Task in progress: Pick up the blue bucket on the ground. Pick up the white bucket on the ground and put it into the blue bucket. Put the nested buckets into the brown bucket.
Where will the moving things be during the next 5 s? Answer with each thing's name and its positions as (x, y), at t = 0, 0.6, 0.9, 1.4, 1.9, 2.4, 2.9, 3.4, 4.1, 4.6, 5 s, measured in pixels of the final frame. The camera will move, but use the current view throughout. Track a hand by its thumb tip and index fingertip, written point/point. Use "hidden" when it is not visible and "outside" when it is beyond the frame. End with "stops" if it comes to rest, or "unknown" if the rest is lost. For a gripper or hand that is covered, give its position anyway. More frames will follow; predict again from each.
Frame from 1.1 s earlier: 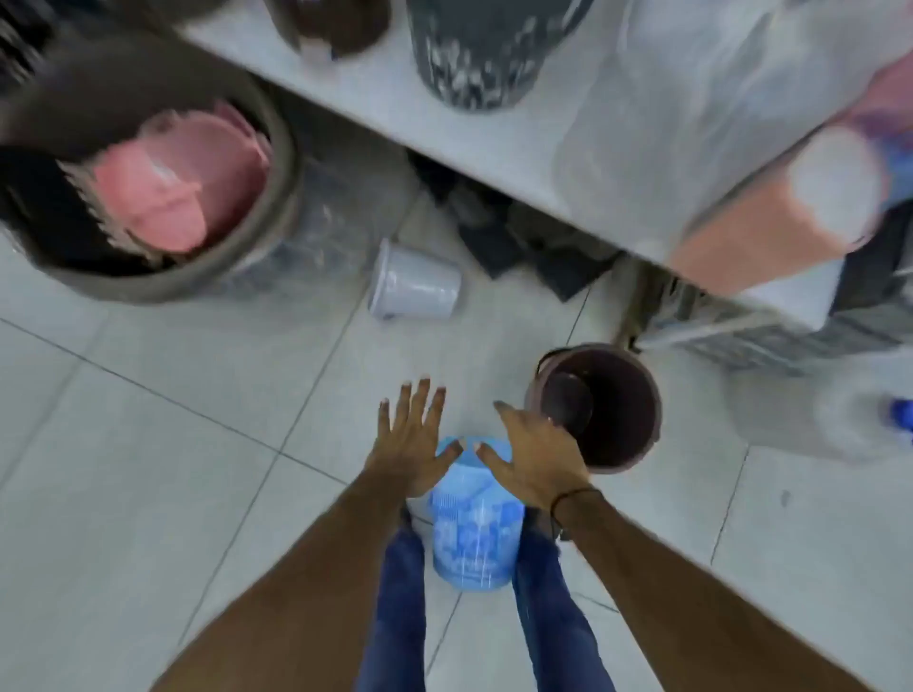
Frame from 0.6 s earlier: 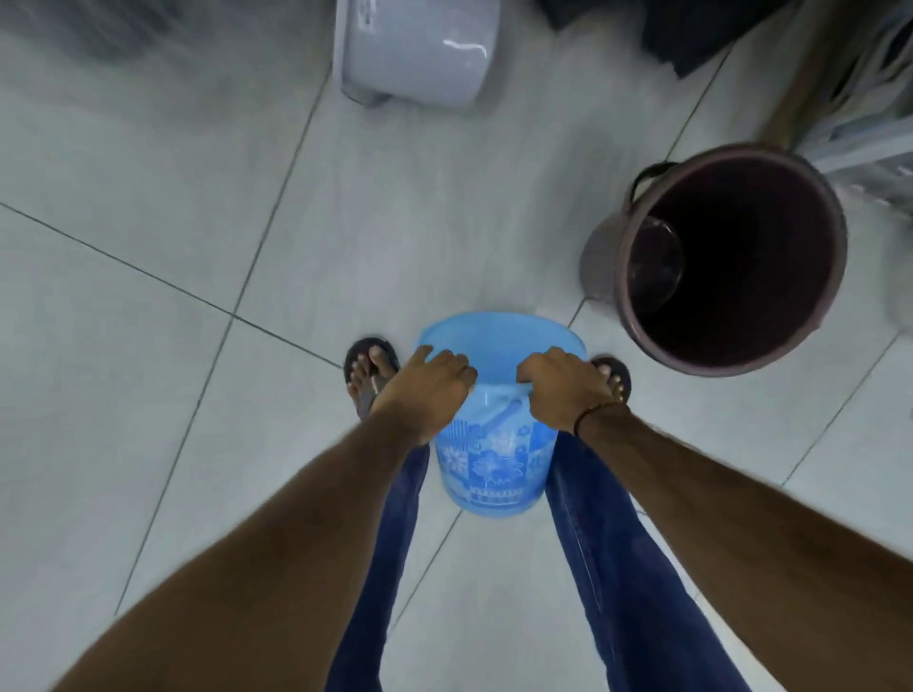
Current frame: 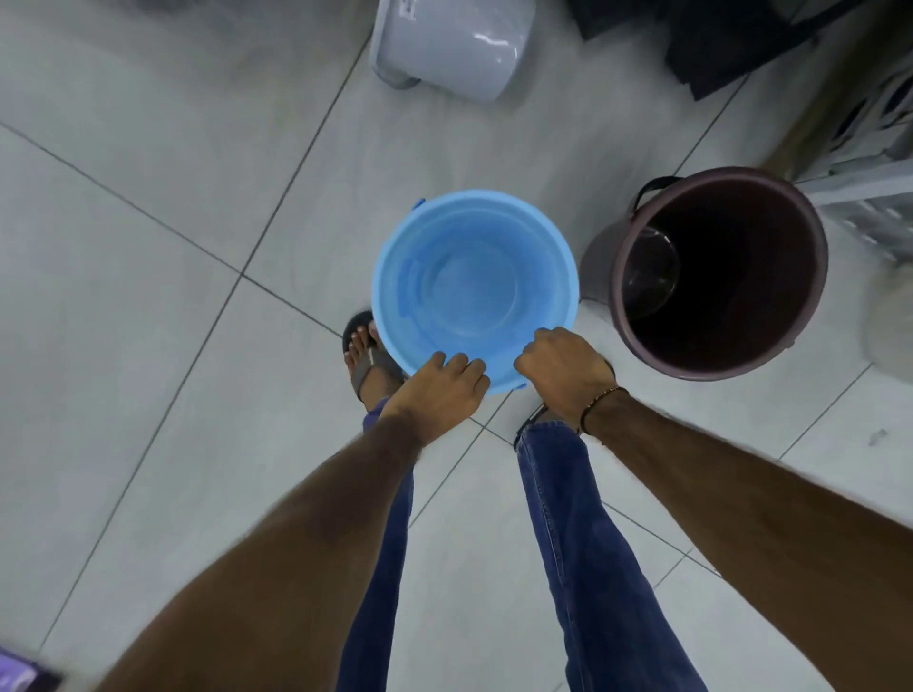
blue plastic bucket: (475, 290) (489, 334) (489, 334) (489, 334) (489, 334) (489, 334) (489, 334) (489, 334) (468, 329) (530, 360) (897, 333)
small white bucket: (452, 43) (452, 43) (452, 43) (459, 81) (467, 187) (456, 147) (474, 256) (481, 322) (469, 337) (511, 346) (732, 312)
left hand: (456, 399)/(459, 394) (430, 220)/(409, 225) (393, 36)/(373, 16) (393, 60)/(404, 54) (381, 184)/(398, 163) (372, 166)/(392, 160) (366, 484)/(393, 404) (415, 396)/(424, 379) (433, 288)/(430, 239) (513, 298)/(433, 231) outside
right hand: (551, 367)/(537, 372) (573, 170)/(533, 154) outside outside/(453, 2) (493, 158)/(484, 171) (542, 140)/(526, 156) (697, 372)/(654, 377) (544, 396)/(532, 387) (539, 349)/(555, 344) (738, 377)/(745, 358) outside

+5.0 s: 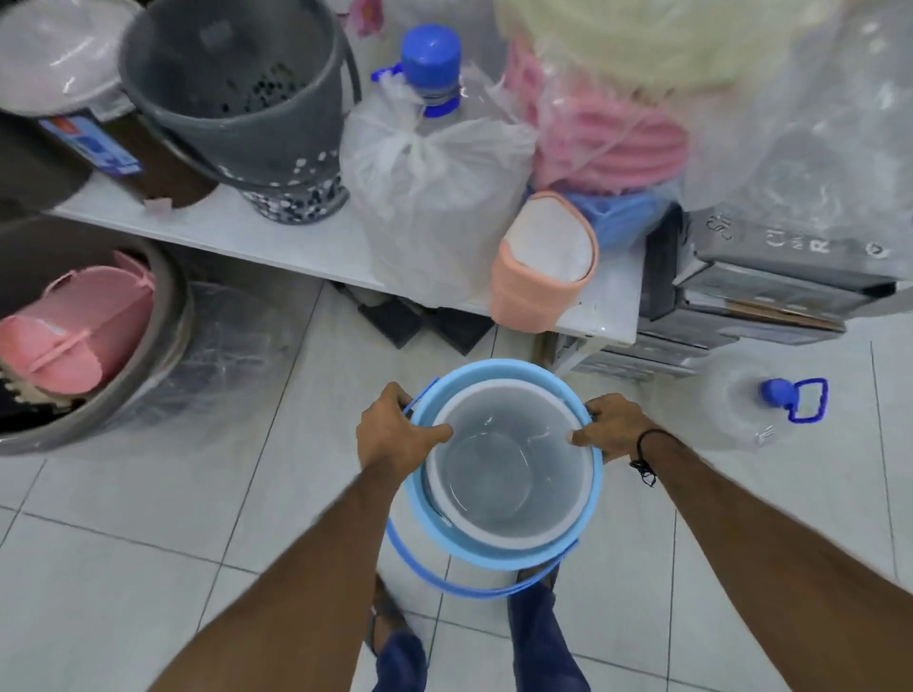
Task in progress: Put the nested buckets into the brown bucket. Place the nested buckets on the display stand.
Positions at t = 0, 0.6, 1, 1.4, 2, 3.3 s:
blue plastic bucket: (504, 465) (497, 463) (497, 469) (434, 493) outside (256, 74)
small white bucket: (509, 464) (509, 458) (506, 466) (436, 496) outside (215, 9)
brown plastic bucket: (502, 445) (502, 445) (499, 458) (430, 481) outside (224, 34)
left hand: (457, 431)/(418, 417) (473, 452)/(445, 436) (468, 457)/(440, 440) (372, 490)/(334, 468) outside outside/(104, 11)
right hand: (573, 439)/(582, 430) (546, 436)/(552, 423) (542, 457)/(556, 452) (479, 471)/(506, 454) outside outside

